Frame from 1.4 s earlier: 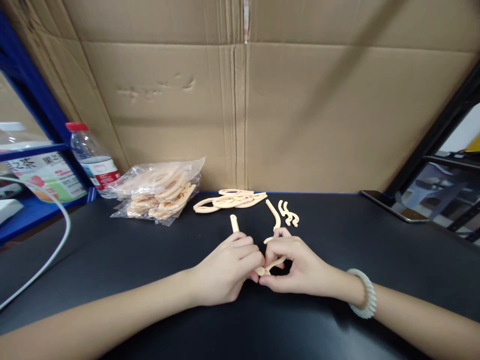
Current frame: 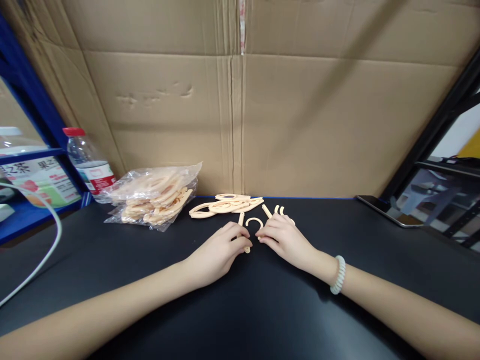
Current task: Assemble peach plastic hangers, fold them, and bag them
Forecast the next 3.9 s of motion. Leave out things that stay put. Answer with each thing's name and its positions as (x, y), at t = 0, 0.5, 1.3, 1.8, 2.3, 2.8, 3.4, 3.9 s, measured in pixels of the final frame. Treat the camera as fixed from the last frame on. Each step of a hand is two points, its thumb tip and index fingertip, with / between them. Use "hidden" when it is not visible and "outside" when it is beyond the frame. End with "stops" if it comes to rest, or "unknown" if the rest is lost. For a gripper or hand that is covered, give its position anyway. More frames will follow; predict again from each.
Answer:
curved peach hanger arm: (241, 226) (240, 229) (233, 227) (233, 226) (233, 226) (233, 226) (232, 227) (232, 237)
curved peach hanger arm: (269, 215) (269, 215) (270, 221) (273, 227) stops
left hand: (244, 246)/(253, 251) (245, 257)/(255, 259) (239, 251)/(247, 256) (236, 250)/(244, 255) (241, 252)/(249, 254) (240, 253)/(247, 255) (239, 253)/(247, 254) (226, 226)/(232, 224)
right hand: (259, 238)/(256, 239) (289, 228)/(280, 224) (279, 243)/(269, 237) (287, 234)/(281, 234) (291, 241)/(287, 239) (280, 239)/(270, 237) (265, 262)/(258, 253) (260, 284)/(255, 282)

